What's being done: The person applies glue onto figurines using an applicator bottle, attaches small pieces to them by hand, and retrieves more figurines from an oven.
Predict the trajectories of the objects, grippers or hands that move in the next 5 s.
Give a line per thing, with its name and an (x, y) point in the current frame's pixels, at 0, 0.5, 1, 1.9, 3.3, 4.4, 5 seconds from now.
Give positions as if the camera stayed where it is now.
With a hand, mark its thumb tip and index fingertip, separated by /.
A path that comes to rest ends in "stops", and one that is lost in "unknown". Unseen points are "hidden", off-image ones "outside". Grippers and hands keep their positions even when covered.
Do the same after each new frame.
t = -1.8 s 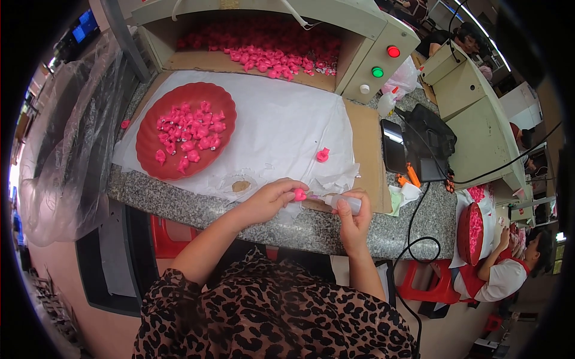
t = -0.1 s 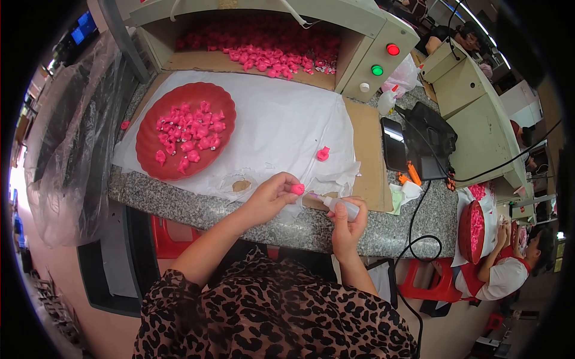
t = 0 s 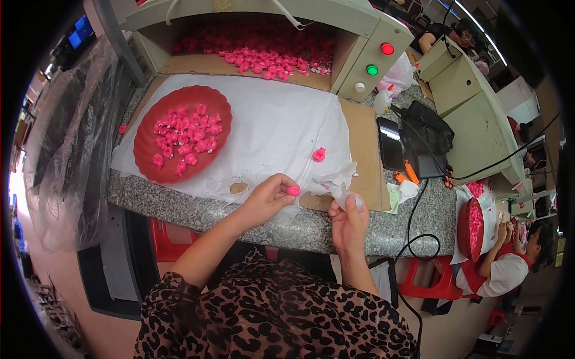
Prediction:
glue applicator bottle with purple tip: (347, 199) (369, 195) (365, 175) (342, 197) (333, 202) (327, 203) (326, 204)
pink figurine: (293, 190) (301, 187) (311, 191) (312, 195) (314, 196) hidden hidden
tiny white and pink piece: hidden (353, 173) (344, 181) (325, 197) (317, 196) hidden hidden
left hand: (295, 201)/(296, 190) (304, 197)/(299, 189) (315, 202)/(317, 187) (313, 199)/(319, 191) (316, 202)/(323, 196) (316, 194)/(321, 204) (318, 195)/(319, 205)
right hand: (346, 201)/(347, 196) (370, 192)/(366, 186) (356, 173)/(361, 182) (328, 200)/(330, 202) (326, 196)/(321, 199) (324, 193)/(314, 206) (323, 191)/(315, 207)

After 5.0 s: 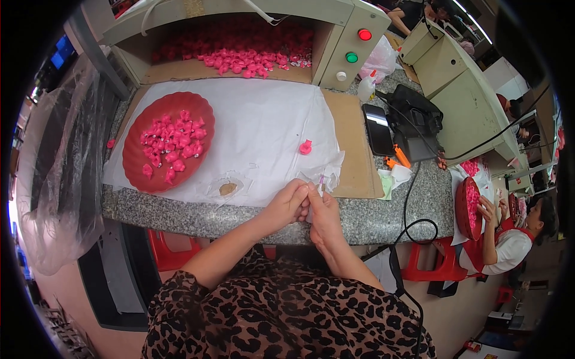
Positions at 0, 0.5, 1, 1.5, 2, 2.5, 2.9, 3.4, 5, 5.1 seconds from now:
glue applicator bottle with purple tip: (318, 197) (313, 204) (313, 205) (313, 206) (313, 206) (314, 206) (318, 194) (341, 185) (329, 196) (329, 196)
pink figurine: hidden (300, 191) (302, 188) (284, 182) hidden hidden hidden hidden hidden hidden
pink figurine: (305, 147) (305, 147) (305, 147) (305, 147) (305, 147) (306, 144) (298, 189) (283, 172) (286, 177) (285, 177)
left hand: (308, 188)/(311, 198) (306, 196)/(308, 197) (299, 189)/(304, 198) (272, 172)/(293, 190) (183, 137)/(204, 125) (303, 154)/(305, 142) (304, 197)/(305, 186) (289, 179)/(285, 165) (291, 185)/(289, 175) (292, 185)/(289, 175)
right hand: (314, 184)/(308, 201) (315, 181)/(310, 199) (314, 180)/(307, 199) (314, 183)/(306, 197) (312, 185)/(304, 198) (324, 192)/(308, 194) (327, 185)/(317, 184) (345, 186)/(340, 180) (324, 197)/(329, 191) (324, 197)/(329, 190)

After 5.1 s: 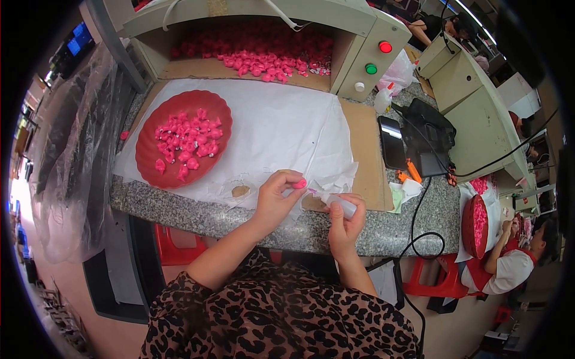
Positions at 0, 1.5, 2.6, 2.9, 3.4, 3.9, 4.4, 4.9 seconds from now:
glue applicator bottle with purple tip: (341, 206) (348, 193) (348, 191) (347, 190) (346, 193) (346, 198) (344, 202) (337, 207)
left hand: (304, 191)/(303, 181) (299, 193)/(310, 181) (295, 194)/(310, 180) (295, 193)/(310, 182) (296, 194)/(308, 185) (297, 194)/(306, 183) (297, 196)/(298, 185) (297, 197)/(293, 188)
right hand: (336, 206)/(342, 200) (344, 191)/(348, 188) (344, 190)/(347, 185) (343, 189)/(346, 185) (342, 192)/(346, 188) (340, 198)/(345, 193) (337, 200)/(342, 197) (332, 206)/(338, 201)

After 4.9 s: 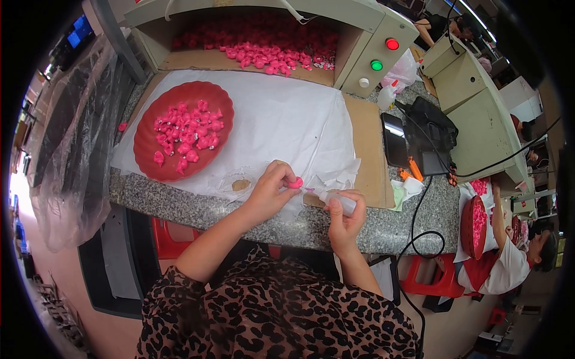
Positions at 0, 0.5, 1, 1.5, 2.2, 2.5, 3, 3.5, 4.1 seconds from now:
glue applicator bottle with purple tip: (340, 203) (356, 197) (366, 167) (378, 168) (345, 200) (338, 203) (336, 202) (334, 198) (329, 200)
pink figurine: (295, 182) (287, 177) (303, 182) (306, 188) (307, 190) (308, 193) (308, 193) (308, 196) (314, 196)
tiny white and pink piece: hidden hidden hidden (357, 171) (324, 193) (317, 195) stops
left hand: (298, 192)/(295, 183) (295, 188)/(287, 178) (309, 193)/(303, 185) (311, 197)/(305, 190) (309, 197)/(312, 187) (310, 199)/(312, 189) (311, 201)/(313, 192) (311, 203)/(314, 194) (317, 200)/(325, 197)
right hand: (334, 202)/(341, 198) (355, 202)/(357, 194) (358, 168)/(361, 164) (366, 171)/(368, 169) (330, 198)/(329, 199) (322, 199)/(322, 200) (323, 201)/(324, 200) (320, 199)/(322, 195) (323, 195)/(316, 198)

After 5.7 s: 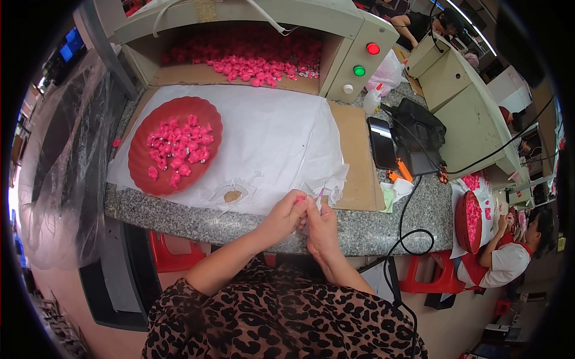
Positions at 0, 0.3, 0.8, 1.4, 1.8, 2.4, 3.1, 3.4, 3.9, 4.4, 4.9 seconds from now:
glue applicator bottle with purple tip: (317, 206) (316, 210) (321, 211) (353, 200) (360, 194) (358, 201) (357, 202) (357, 203) (368, 202) stops
handful of tiny white and pink pieces: hidden hidden hidden hidden hidden hidden hidden hidden hidden (354, 154) (351, 180)
left hand: (307, 202)/(311, 206) (307, 205)/(309, 198) (288, 195)/(307, 203) (198, 143)/(205, 141) (232, 106)/(234, 101) (314, 80)/(309, 69) (315, 76)/(314, 64) (308, 71)/(307, 65) (293, 56)/(291, 58) (352, 158)/(350, 153) (350, 182)/(349, 180)
right hand: (311, 199)/(303, 207) (313, 194)/(306, 202) (311, 203)/(308, 209) (345, 190)/(345, 192) (354, 185)/(354, 188) (348, 198)/(347, 199) (347, 201)/(348, 204) (348, 199)/(347, 201) (369, 186)/(362, 184) (379, 187)/(374, 188) (374, 188)/(369, 188)

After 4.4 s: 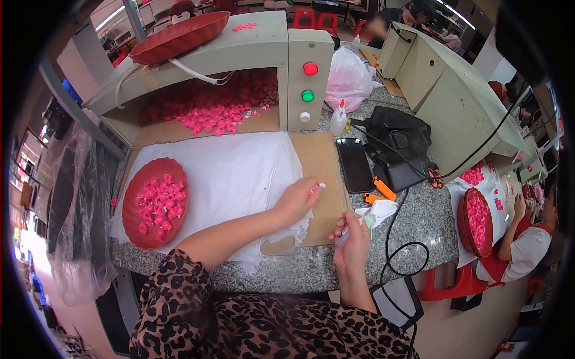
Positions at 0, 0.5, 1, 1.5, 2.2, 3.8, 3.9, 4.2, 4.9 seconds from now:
handful of tiny white and pink pieces: (319, 187) (320, 213) (310, 216) stops
handful of pink figurines: hidden hidden hidden hidden hidden (262, 208) (262, 210) (249, 216) (249, 216)
left hand: (321, 190)/(319, 184) (323, 215)/(322, 213) (307, 186)/(320, 179) (320, 211)/(326, 198) (236, 102)/(223, 85) (262, 221)/(270, 212) (263, 226)/(271, 215) (257, 204)/(265, 189) (214, 87)/(219, 79)
right hand: (351, 216)/(347, 217) (348, 217)/(344, 217) (338, 211)/(336, 206) (345, 213)/(339, 214) (343, 229)/(340, 233) (341, 222)/(338, 225) (341, 221)/(338, 225) (342, 222)/(339, 225) (345, 229)/(342, 234)

